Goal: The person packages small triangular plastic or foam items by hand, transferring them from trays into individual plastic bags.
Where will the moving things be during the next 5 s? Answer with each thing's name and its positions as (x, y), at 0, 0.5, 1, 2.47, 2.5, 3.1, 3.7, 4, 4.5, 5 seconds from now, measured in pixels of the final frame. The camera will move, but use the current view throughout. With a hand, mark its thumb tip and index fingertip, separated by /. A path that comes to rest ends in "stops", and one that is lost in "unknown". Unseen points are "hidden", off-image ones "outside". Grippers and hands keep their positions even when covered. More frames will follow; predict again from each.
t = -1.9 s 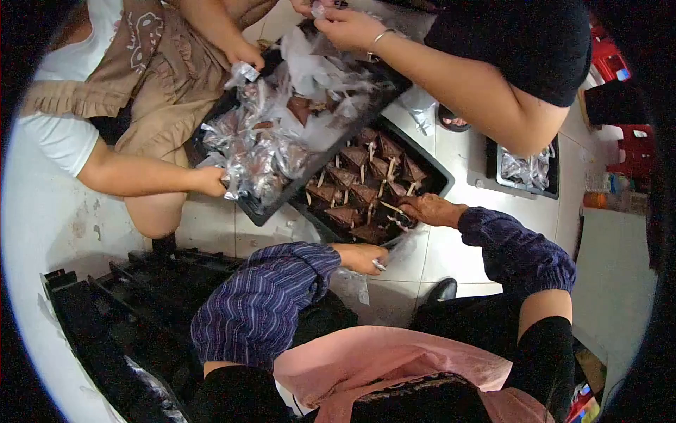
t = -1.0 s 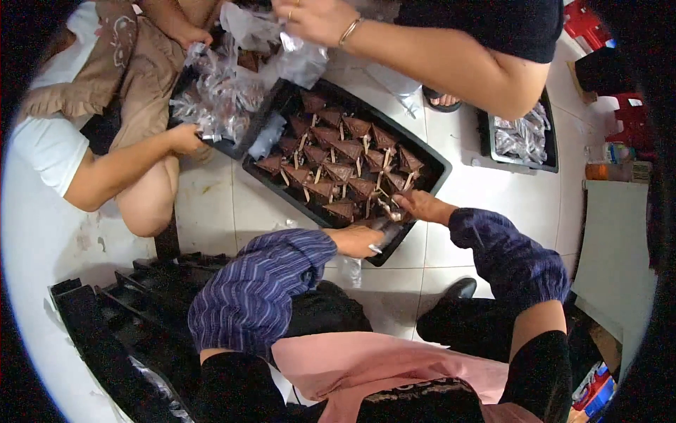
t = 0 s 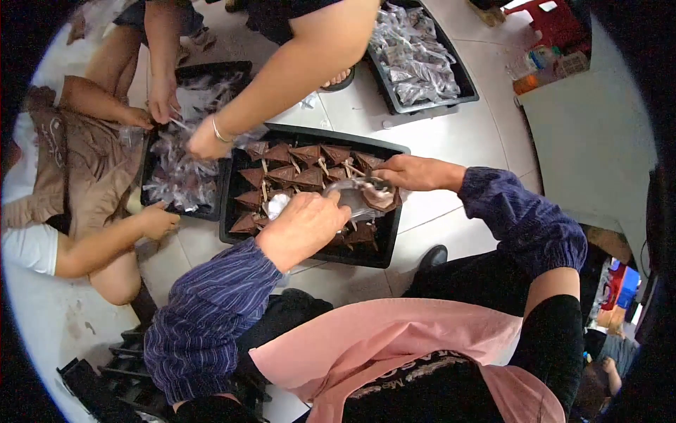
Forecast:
brown pyramid-roofed miniature hut: (378, 192) (390, 197) (395, 200) (293, 222) (294, 223) (292, 207) stops
clear plastic bag: (354, 198) (391, 196) (390, 198) (298, 217) (299, 219) (295, 204) stops
white bundle of plastic bags: (278, 205) (294, 202) (316, 235) (311, 193) (314, 195) (301, 224) (309, 222) (300, 218) (298, 212) (302, 210)
left hand: (332, 219)/(329, 218) (357, 217)/(364, 215) (345, 234)/(355, 226) (288, 208)/(279, 194) (286, 207)/(277, 194) (285, 201)/(290, 203) (294, 200)/(298, 203) (284, 187)/(290, 195) (286, 193)/(293, 193) (287, 203)/(282, 198)
right hand: (386, 183)/(373, 172) (415, 189)/(415, 182) (420, 186)/(419, 180) (297, 197)/(299, 197) (296, 199)/(297, 198) (294, 199)/(296, 200) (291, 180)/(291, 176) (298, 189)/(298, 185) (296, 199)/(296, 198) (288, 195)/(292, 201)

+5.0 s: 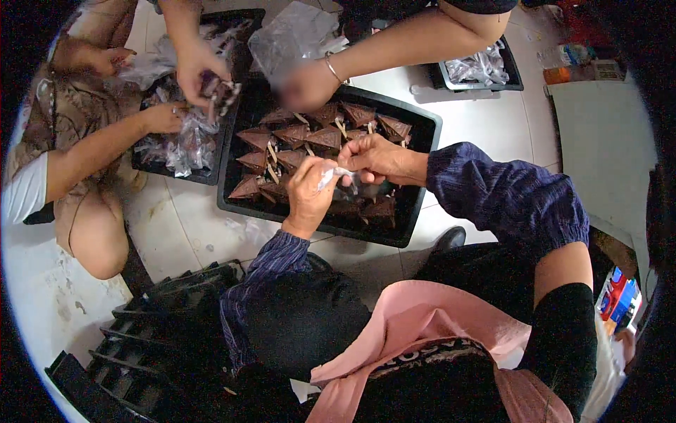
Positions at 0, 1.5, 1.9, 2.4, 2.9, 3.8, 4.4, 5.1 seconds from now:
white bundle of plastic bags: (334, 178) (259, 183) stops
clear plastic bag: hidden (325, 189) (343, 220) (349, 205) (404, 201) (398, 195) (389, 205) (514, 210)
brown pyramid-roofed miniature hut: hidden hidden hidden hidden (400, 154) (394, 174) (393, 193) (517, 204)
left hand: (338, 172)/(335, 165) (296, 172)/(298, 168) (302, 195)/(307, 196) (307, 174)/(317, 174) (386, 210)/(387, 211) (379, 219)/(380, 216) (381, 191)/(383, 176) (462, 205)/(468, 169)
right hand: (343, 162)/(346, 171) (349, 195)/(348, 198) (321, 194)/(321, 194) (385, 182)/(385, 177) (412, 169)/(411, 155) (407, 170)/(404, 165) (405, 188)/(395, 181) (562, 185)/(548, 202)

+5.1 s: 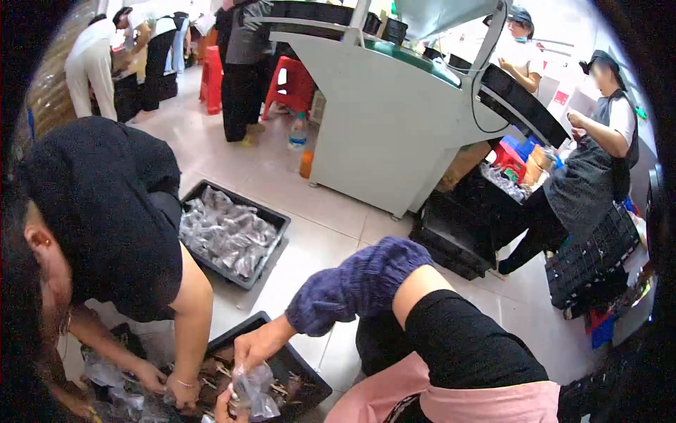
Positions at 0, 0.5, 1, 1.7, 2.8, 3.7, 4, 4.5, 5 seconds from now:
clear plastic bag: (254, 391) (260, 352) (244, 379) (230, 385) (209, 386) (226, 393) (228, 388) (231, 357) (227, 354)
brown pyramid-roofed miniature hut: (254, 387) (260, 350) (243, 377) (233, 393) (211, 387) (228, 396) (232, 392) (237, 361) (233, 358)
left hand: (241, 402)/(231, 388) (250, 372)/(248, 364) (230, 399)/(230, 383) (236, 422)/(231, 420) (244, 383)/(230, 367) (224, 384)/(229, 381) (227, 383)/(221, 378) (231, 354)/(226, 352) (232, 354)/(223, 351)
right hand: (241, 379)/(257, 379) (251, 343)/(261, 343) (240, 359)/(242, 351) (247, 350)/(249, 338) (238, 387)/(228, 383) (234, 388)/(219, 378) (241, 381)/(239, 380) (241, 357)/(239, 353) (234, 353)/(240, 357)

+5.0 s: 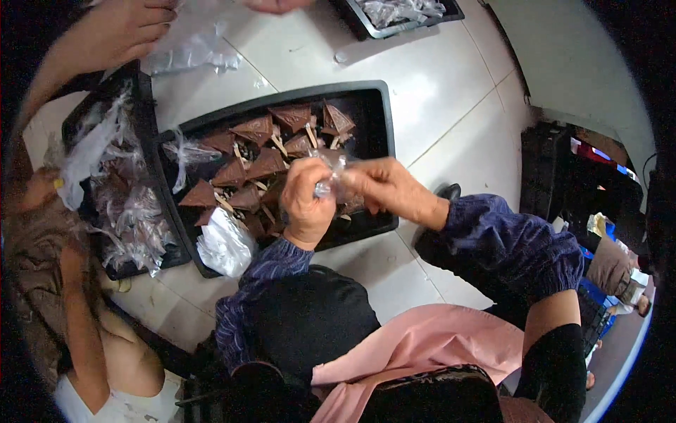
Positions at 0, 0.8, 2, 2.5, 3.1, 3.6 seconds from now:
white bundle of plastic bags: (225, 243) (225, 243) (225, 243) (266, 263) (265, 268) (235, 333)
clear plastic bag: (338, 182) (378, 222) (351, 258) (351, 258) hidden hidden
brown pyramid-roofed miniature hut: (345, 190) (375, 220) (351, 259) (351, 259) hidden hidden
clear plastic bag: hidden hidden hidden (276, 279) (343, 233) (377, 242)
left hand: (329, 174)/(324, 168) (373, 242)/(369, 246) (256, 304)/(247, 306) (270, 308)/(262, 303) (252, 290)/(246, 287) (333, 250)/(346, 240)
right hand: (348, 179)/(348, 187) (395, 212)/(399, 210) (300, 287)/(292, 265) (294, 280)/(298, 281) (397, 215)/(401, 223) (412, 247)/(405, 250)

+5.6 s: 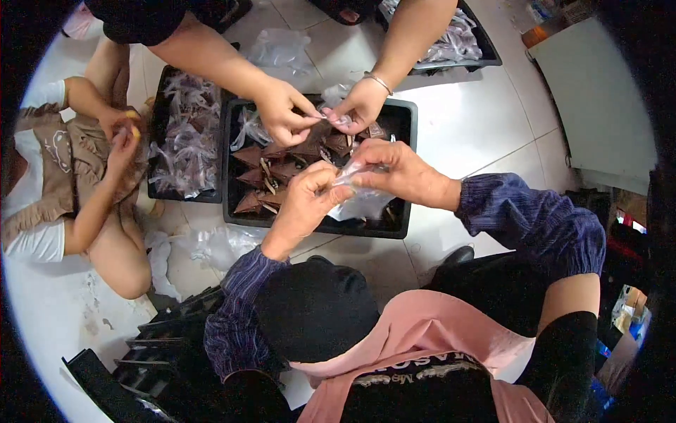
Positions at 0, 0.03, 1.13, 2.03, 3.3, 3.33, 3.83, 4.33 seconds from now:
clear plastic bag: (359, 196) (363, 196) (369, 210) (369, 219) (362, 216) (359, 218) (374, 240) (355, 214)
brown pyramid-roofed miniature hut: hidden hidden hidden hidden (351, 175) (346, 181) (365, 200) (334, 183)
clear plastic bag: hidden hidden (322, 242) (330, 242) hidden hidden (352, 262) (318, 240)
left hand: (353, 192)/(336, 194) (354, 190)/(336, 194) (348, 197)/(343, 191) (360, 200)/(357, 206) (349, 224)/(347, 221) (344, 220)/(341, 216) (356, 205)/(355, 186) (306, 191)/(313, 173)
right hand: (358, 176)/(357, 172) (354, 174)/(354, 168) (361, 184)/(358, 167) (373, 225)/(362, 206) (363, 151)/(352, 170) (354, 155)/(341, 175) (375, 186)/(361, 194) (388, 221)/(384, 216)

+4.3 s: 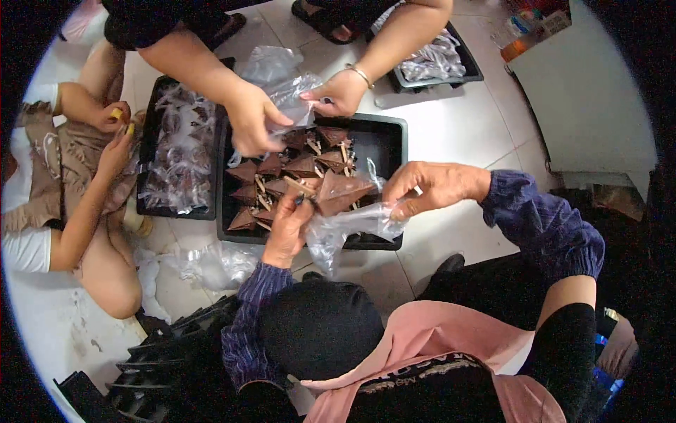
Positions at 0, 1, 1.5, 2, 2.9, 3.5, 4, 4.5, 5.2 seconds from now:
clear plastic bag: (361, 221) (388, 187) (392, 184) (393, 182) (382, 184) (368, 179) (354, 189) (351, 184) (385, 162)
brown pyramid-roofed miniature hut: (336, 192) (384, 192) (394, 180) (391, 184) (386, 191) (371, 188) (358, 195) (355, 187) (383, 171)
clear plastic bag: (323, 250) hidden hidden hidden (357, 243) (363, 231) (343, 227) (315, 168) (356, 199)
left hand: (309, 202)/(314, 184) (356, 215)/(357, 204) (349, 213)/(351, 210) (357, 212)/(359, 209) (381, 198)/(380, 166) (369, 175)/(371, 189) (349, 180)/(350, 178) (338, 180)/(339, 176) (353, 161)/(352, 155)
right hand: (397, 224)/(391, 221) (432, 189)/(434, 187) (426, 188)/(430, 182) (422, 164)/(420, 155) (402, 183)/(398, 175) (385, 184)/(385, 177) (357, 196)/(349, 187) (349, 177)/(347, 180) (419, 124)/(421, 119)

